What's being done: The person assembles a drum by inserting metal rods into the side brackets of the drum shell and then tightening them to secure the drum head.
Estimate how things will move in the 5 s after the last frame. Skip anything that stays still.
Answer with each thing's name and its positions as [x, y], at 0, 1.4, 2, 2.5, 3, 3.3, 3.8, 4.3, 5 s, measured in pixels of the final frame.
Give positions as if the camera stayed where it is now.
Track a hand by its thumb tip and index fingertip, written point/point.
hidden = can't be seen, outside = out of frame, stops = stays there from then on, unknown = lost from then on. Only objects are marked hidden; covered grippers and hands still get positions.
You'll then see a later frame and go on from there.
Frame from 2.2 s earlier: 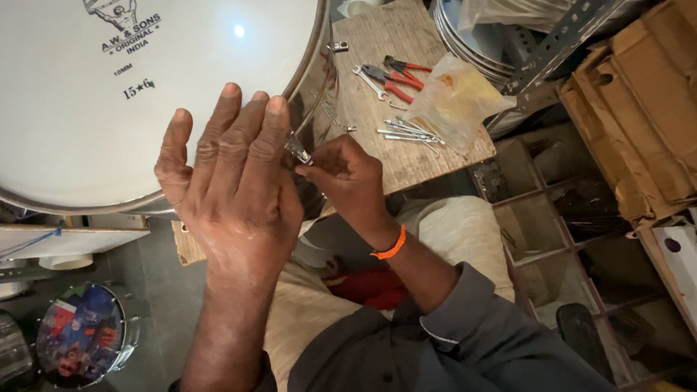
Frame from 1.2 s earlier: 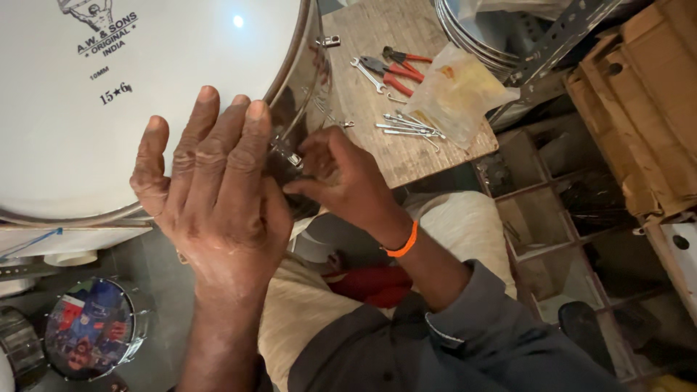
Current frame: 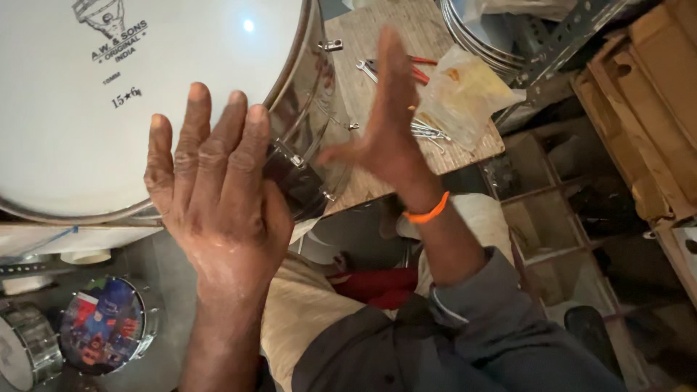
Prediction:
metal hooked tension rod: [280, 147] [283, 143] [283, 142] [284, 141] [280, 128] [280, 134] [274, 136] [284, 140] [287, 131]
left hand: [246, 170]/[257, 109] [247, 167]/[258, 106] [252, 165]/[260, 103] [251, 162]/[259, 96] [230, 151]/[226, 117] [235, 150]/[226, 137] [244, 142]/[229, 127] [241, 139]/[229, 122] [237, 148]/[217, 130]
right hand: [307, 167]/[382, 39] [286, 170]/[315, 151] [292, 165]/[311, 155] [291, 163]/[315, 155] [297, 178]/[314, 149] [290, 170]/[315, 162] [291, 178]/[309, 155] [296, 173]/[312, 165] [399, 5]/outside

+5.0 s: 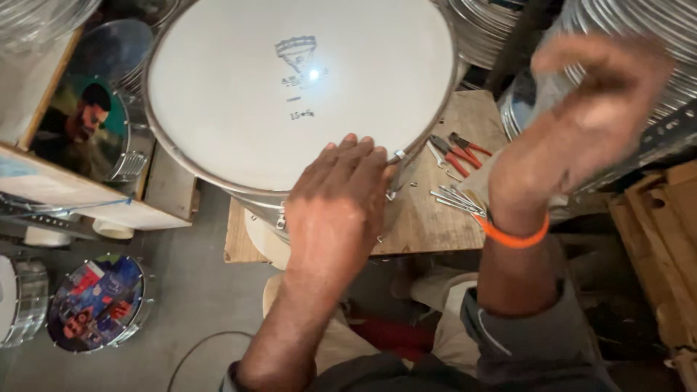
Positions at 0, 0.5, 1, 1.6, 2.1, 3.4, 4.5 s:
metal hooked tension rod: hidden hidden hidden [484, 212] [493, 182] [407, 235] [390, 267]
left hand: [384, 170]/[377, 154] [386, 168]/[378, 149] [381, 172]/[378, 147] [294, 197]/[264, 163] [285, 199]/[255, 166] [237, 200]/[253, 226] [400, 284]/[407, 291]
right hand: [580, 113]/[573, 71] [464, 44]/[459, 12] [473, 168]/[471, 161] [491, 221]/[491, 212] [501, 185]/[501, 180] [407, 228]/[403, 224] [432, 259]/[413, 251]

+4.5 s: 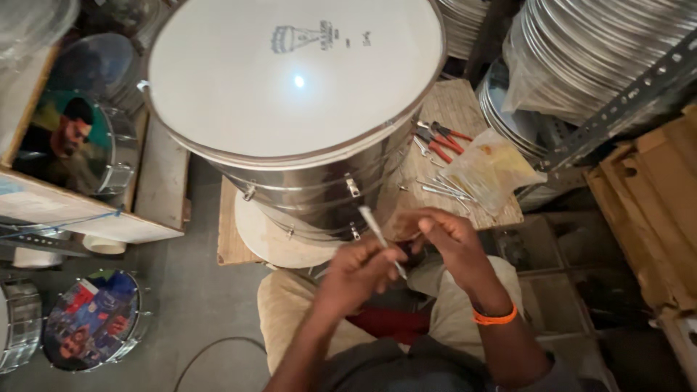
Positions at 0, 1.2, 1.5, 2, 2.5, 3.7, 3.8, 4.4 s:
metal hooked tension rod: [381, 240] [383, 258] [376, 258] [377, 263] [373, 259] [373, 259] [376, 260] [366, 256]
left hand: [392, 254]/[399, 261] [387, 270]/[396, 268] [386, 269]/[392, 265] [386, 273]/[392, 272] [393, 270]/[389, 273] [386, 266]/[392, 264] [385, 266]/[391, 266] [381, 256]/[376, 264]
right hand: [420, 226]/[402, 223] [396, 293]/[392, 302] [395, 294]/[387, 303] [398, 293]/[387, 300] [397, 297]/[388, 306] stops

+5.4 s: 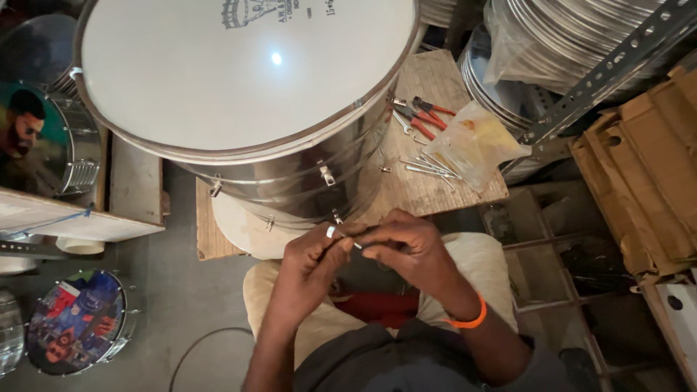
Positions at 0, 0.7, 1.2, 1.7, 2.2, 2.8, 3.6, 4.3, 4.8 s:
metal hooked tension rod: [345, 238] [345, 162] [341, 144] [334, 153] [326, 146] [316, 145] [311, 143] [313, 152] [316, 153]
left hand: [350, 243]/[357, 229] [311, 211]/[307, 192] [320, 208]/[314, 194] [301, 178]/[273, 148] [331, 145]/[300, 129] [326, 148]/[298, 131] [321, 147]/[297, 143] [310, 146]/[310, 125] [317, 142]/[314, 122]
right hand: [369, 253]/[365, 240] [343, 182]/[347, 177] [332, 163]/[342, 163] [330, 171]/[339, 168] [331, 167]/[337, 162] [329, 144]/[326, 108] [323, 145]/[345, 123] [345, 138]/[337, 110] [376, 198]/[377, 191]

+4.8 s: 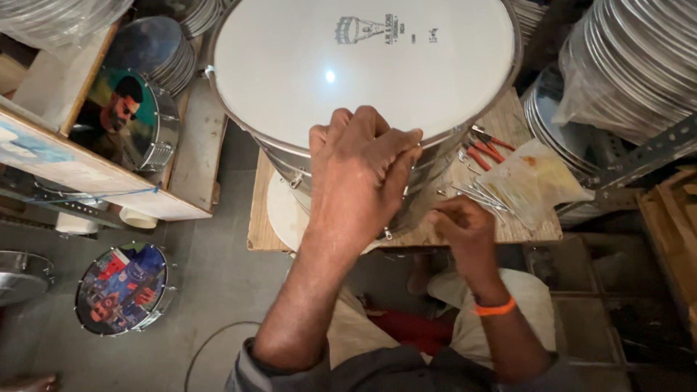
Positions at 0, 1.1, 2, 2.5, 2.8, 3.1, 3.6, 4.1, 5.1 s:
metal hooked tension rod: [413, 163] [414, 166] [418, 162] [418, 162] [417, 163] [416, 164] [416, 164] [429, 161] [428, 160]
left hand: [416, 154]/[417, 135] [429, 151]/[431, 136] [432, 147]/[431, 133] [432, 148]/[428, 135] [432, 148]/[428, 135] [431, 148]/[428, 135] [430, 147]/[429, 135] [428, 148]/[427, 137] [428, 146]/[424, 137]
right hand: [435, 216]/[437, 211] [404, 200]/[409, 192] [402, 198]/[412, 193] [400, 201]/[413, 186] [400, 196]/[417, 191] [401, 202]/[405, 192] [400, 197]/[411, 190] [421, 194]/[430, 179] [432, 190]/[505, 139]

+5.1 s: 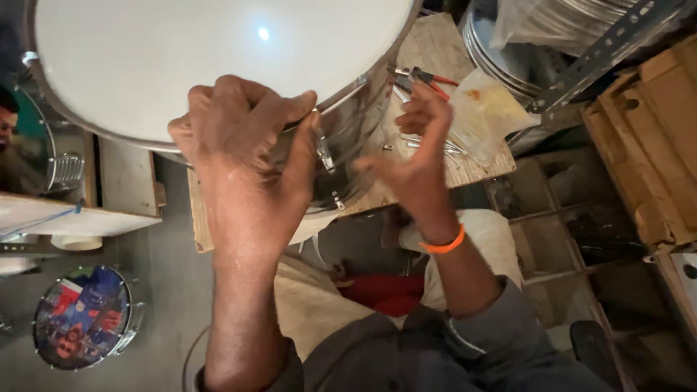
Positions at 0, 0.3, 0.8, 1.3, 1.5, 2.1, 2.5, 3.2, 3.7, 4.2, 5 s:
metal hooked tension rod: [321, 138] [325, 139] [328, 137] [321, 141] [323, 139] [322, 138] [322, 139] [323, 141] [322, 140] [322, 136] [309, 157]
left hand: [318, 121]/[308, 111] [323, 123]/[311, 113] [320, 126]/[297, 127] [316, 122]/[296, 131] [317, 123]/[295, 132] [317, 123]/[296, 136] [315, 126]/[296, 135] [312, 126]/[294, 132] [315, 124]/[293, 133] [301, 133]/[295, 120] [39, 26]/[38, 22]
right hand: [355, 163]/[423, 88] [340, 168]/[451, 64] [349, 159]/[435, 70] [324, 180]/[334, 171] [318, 187]/[343, 164] [317, 180]/[341, 167] [316, 177]/[339, 165] [317, 190]/[340, 165] [320, 183]/[343, 168] [319, 185]/[343, 164] [626, 32]/outside

